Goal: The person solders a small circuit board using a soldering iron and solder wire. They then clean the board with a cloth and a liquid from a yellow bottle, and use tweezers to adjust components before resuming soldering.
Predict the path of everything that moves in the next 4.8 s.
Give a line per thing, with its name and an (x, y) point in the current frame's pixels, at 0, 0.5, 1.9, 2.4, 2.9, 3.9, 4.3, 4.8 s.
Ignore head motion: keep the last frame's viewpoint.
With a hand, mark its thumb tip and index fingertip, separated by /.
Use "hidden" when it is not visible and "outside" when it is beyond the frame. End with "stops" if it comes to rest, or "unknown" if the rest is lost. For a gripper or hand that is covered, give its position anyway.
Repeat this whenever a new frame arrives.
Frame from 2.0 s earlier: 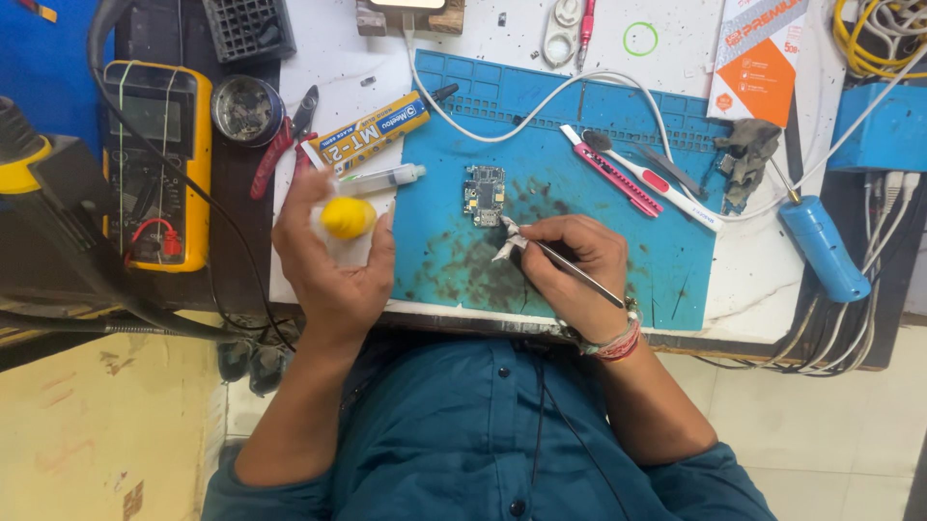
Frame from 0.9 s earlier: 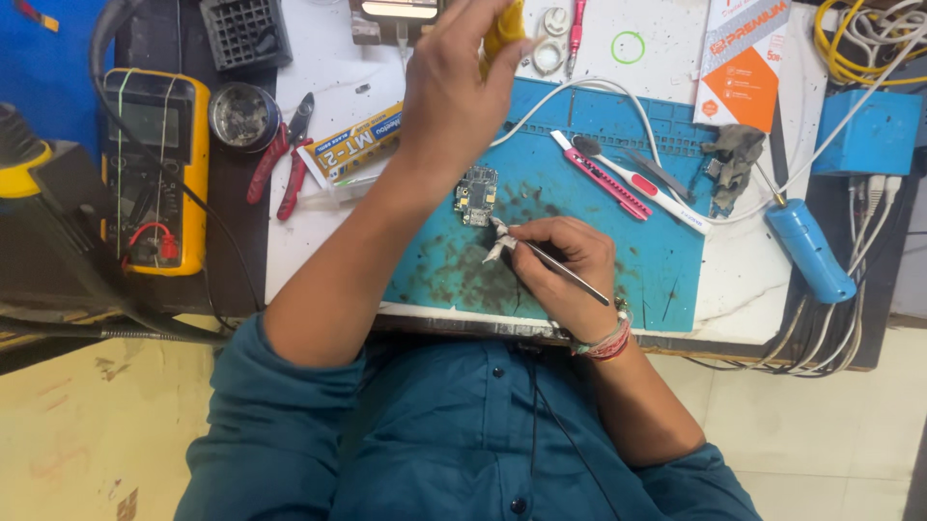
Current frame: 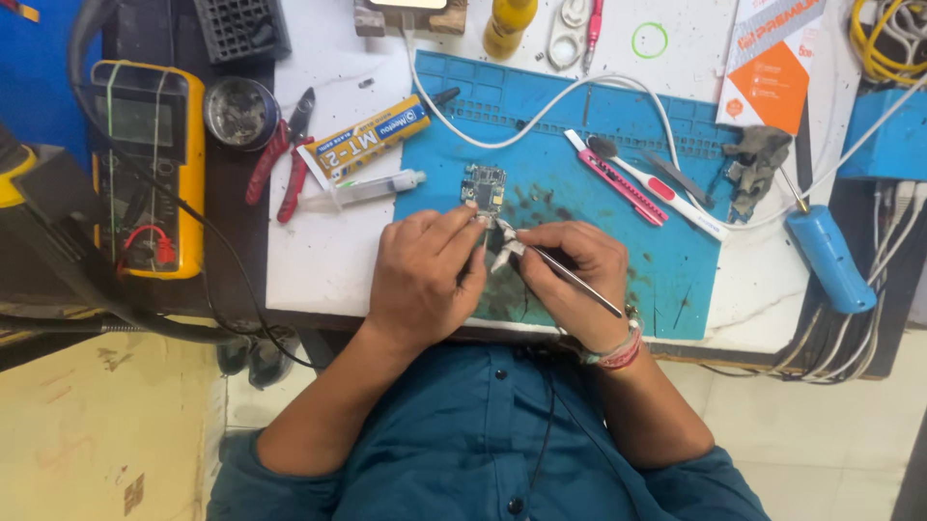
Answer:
straight metal tweezers: (572, 279) (565, 278) (568, 281) (567, 279) (572, 285) (576, 250) (582, 246) (692, 125)
stained white cloth: (507, 249) (490, 246) (491, 248) (491, 244) (494, 259) (397, 207) stops
left hand: (482, 253)/(483, 218) (480, 250)/(483, 222) (480, 249)/(483, 222) (480, 249)/(482, 223) (487, 270)/(495, 226) (470, 265)/(479, 220) (470, 268)/(480, 223) (476, 263)/(459, 208)
right hand: (526, 251)/(525, 236) (524, 254)/(520, 239) (526, 255)/(522, 239) (525, 253)/(523, 239) (524, 261)/(526, 248) (533, 231)/(532, 218) (546, 228)/(543, 215) (653, 185)/(653, 174)

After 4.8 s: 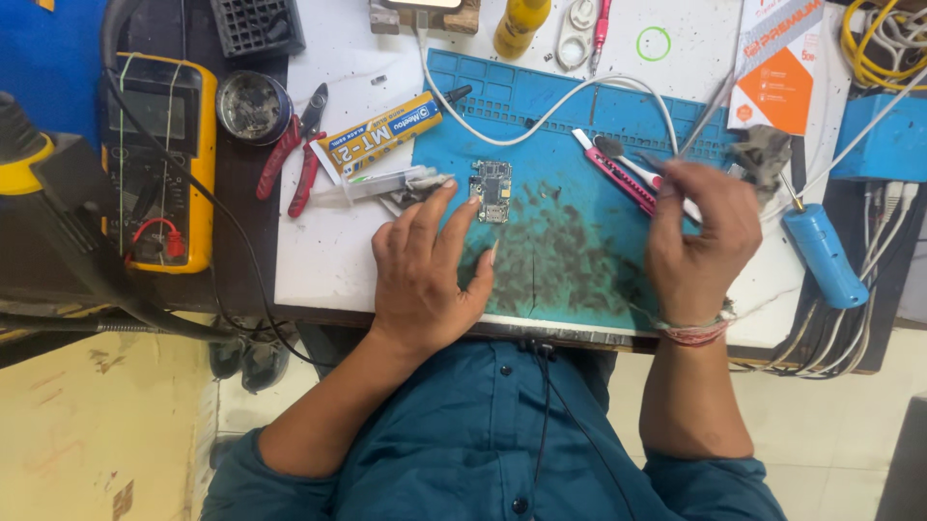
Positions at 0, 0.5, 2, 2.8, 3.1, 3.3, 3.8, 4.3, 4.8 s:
yellow bottle: (520, 26) (520, 26) (607, 152) (523, 3) stops
straight metal tweezers: (704, 119) (719, 99) stops
white and red toothbrush: (645, 174) (645, 174) (645, 174) (645, 174) (645, 174) (613, 151) (601, 140) (644, 147) (604, 204)
left hand: (487, 256)/(472, 200) (491, 255)/(477, 206) (491, 257)/(482, 216) (491, 259)/(480, 215) (490, 259)/(478, 214) (490, 258)/(476, 205) (490, 238)/(481, 182) (484, 238)/(483, 192) (483, 236)/(485, 195)
right hand: (663, 180)/(664, 168) (539, 85)/outside (622, 168)/(632, 125) (613, 60)/(636, 45) (612, 169)/(617, 163) (623, 160)/(625, 142) (601, 148)/(603, 122) (630, 131)/(636, 120) (528, 221)/(507, 202)

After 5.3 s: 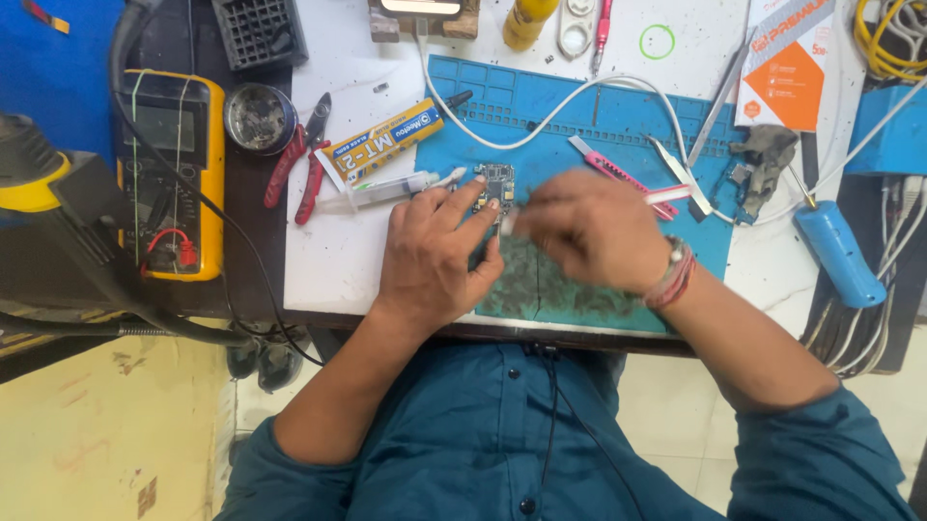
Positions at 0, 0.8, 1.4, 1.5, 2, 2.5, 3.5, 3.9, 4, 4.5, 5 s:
small circuit board: (494, 192) (496, 195) (497, 210) stops
left hand: (493, 244)/(493, 206) (496, 244)/(489, 182) (500, 246)/(498, 182) (501, 245)/(497, 179) (499, 245)/(494, 180) (501, 246)/(492, 181) stops
right hand: (537, 233)/(518, 220) (537, 197)/(535, 183) (528, 238)/(521, 227) stops

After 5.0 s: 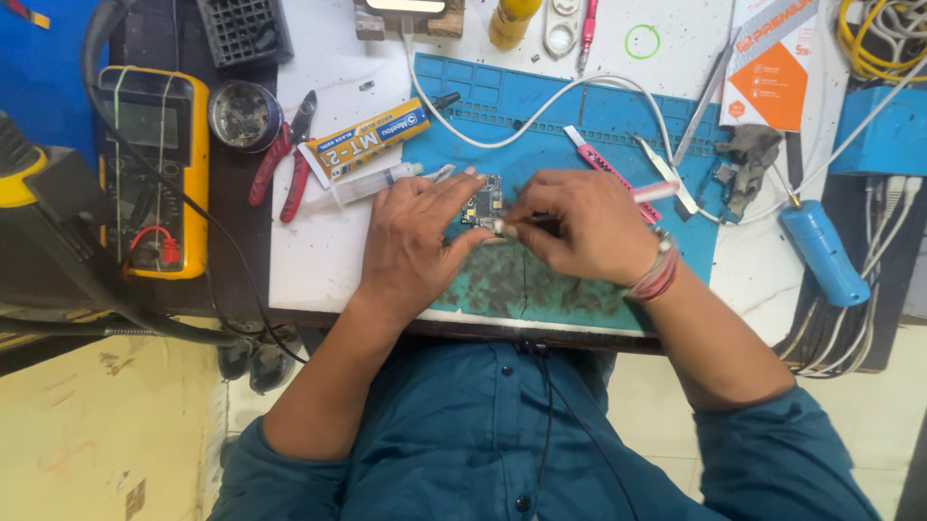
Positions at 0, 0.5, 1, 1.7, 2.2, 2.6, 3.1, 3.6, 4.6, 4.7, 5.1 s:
white and red toothbrush: (588, 207) (590, 206) (587, 212) (677, 116) (677, 129) stops
pink utility knife: (604, 168) (604, 168) (604, 168) (604, 168) (587, 163) (570, 208) stops
left hand: (492, 240)/(479, 177) (491, 242)/(479, 180) (491, 243)/(480, 181) (493, 246)/(487, 185) (485, 249)/(490, 190) (484, 244)/(487, 201) stops
right hand: (514, 230)/(513, 222) (515, 234)/(513, 226) (513, 235)/(507, 226) (626, 120)/(629, 114) (572, 174)/(571, 165) (527, 228)/(518, 217) stops

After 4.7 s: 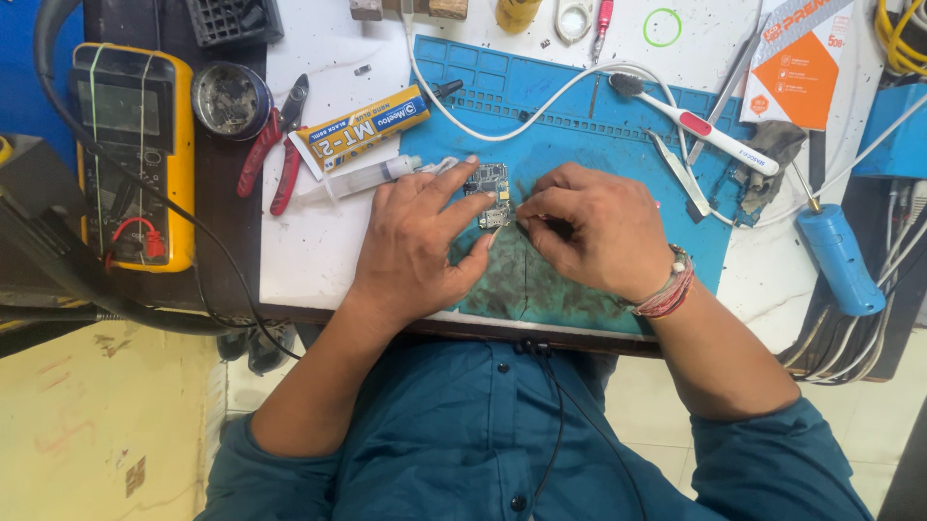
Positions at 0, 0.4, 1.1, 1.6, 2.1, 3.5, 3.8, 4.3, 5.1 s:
clear syringe: (362, 177) (362, 177) (362, 177) (362, 177) (362, 177) (431, 209) stops
left hand: (486, 242)/(489, 200) (486, 241)/(488, 199) (485, 242)/(488, 200) (485, 242)/(488, 200) (483, 244)/(488, 198) (447, 218)/(446, 197) stops
right hand: (533, 229)/(524, 218) (533, 229)/(524, 219) (534, 227)/(525, 216) (536, 227)/(527, 215) (541, 215)/(532, 206) (522, 211)/(520, 189) stops

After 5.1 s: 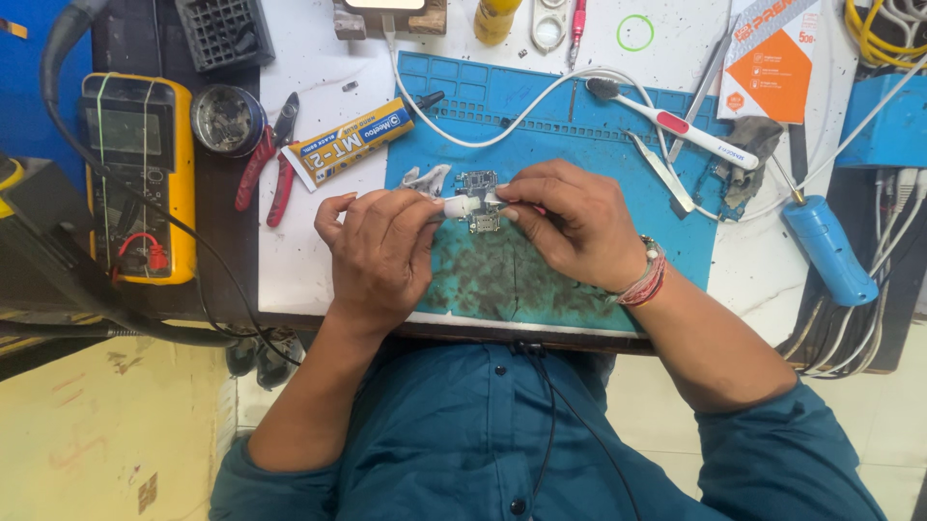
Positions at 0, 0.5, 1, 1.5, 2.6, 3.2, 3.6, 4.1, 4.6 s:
small circuit board: (478, 201) (478, 201) (478, 201) (476, 196) (476, 196) (476, 196) (477, 197) (477, 189) (480, 183)
pink utility knife: (547, 208) (574, 183) (569, 207) (565, 206) (566, 209) (568, 209) (568, 210) (615, 159) hidden
clear syringe: (422, 214) (406, 189) (370, 162) stops
left hand: (434, 219)/(434, 203) (436, 217)/(422, 174) (461, 235)/(455, 206) (482, 244)/(475, 216) (482, 244)/(477, 216) (482, 244)/(477, 216) (482, 244)/(477, 216) (473, 238)/(478, 206) (102, 172)/(34, 140)
right hand: (511, 213)/(506, 192) (536, 184)/(543, 172) (541, 219)/(532, 208) (531, 236)/(517, 223) (529, 238)/(517, 228) (532, 237)/(517, 226) (534, 237)/(521, 228) (566, 161)/(555, 151) (557, 155)/(558, 145)

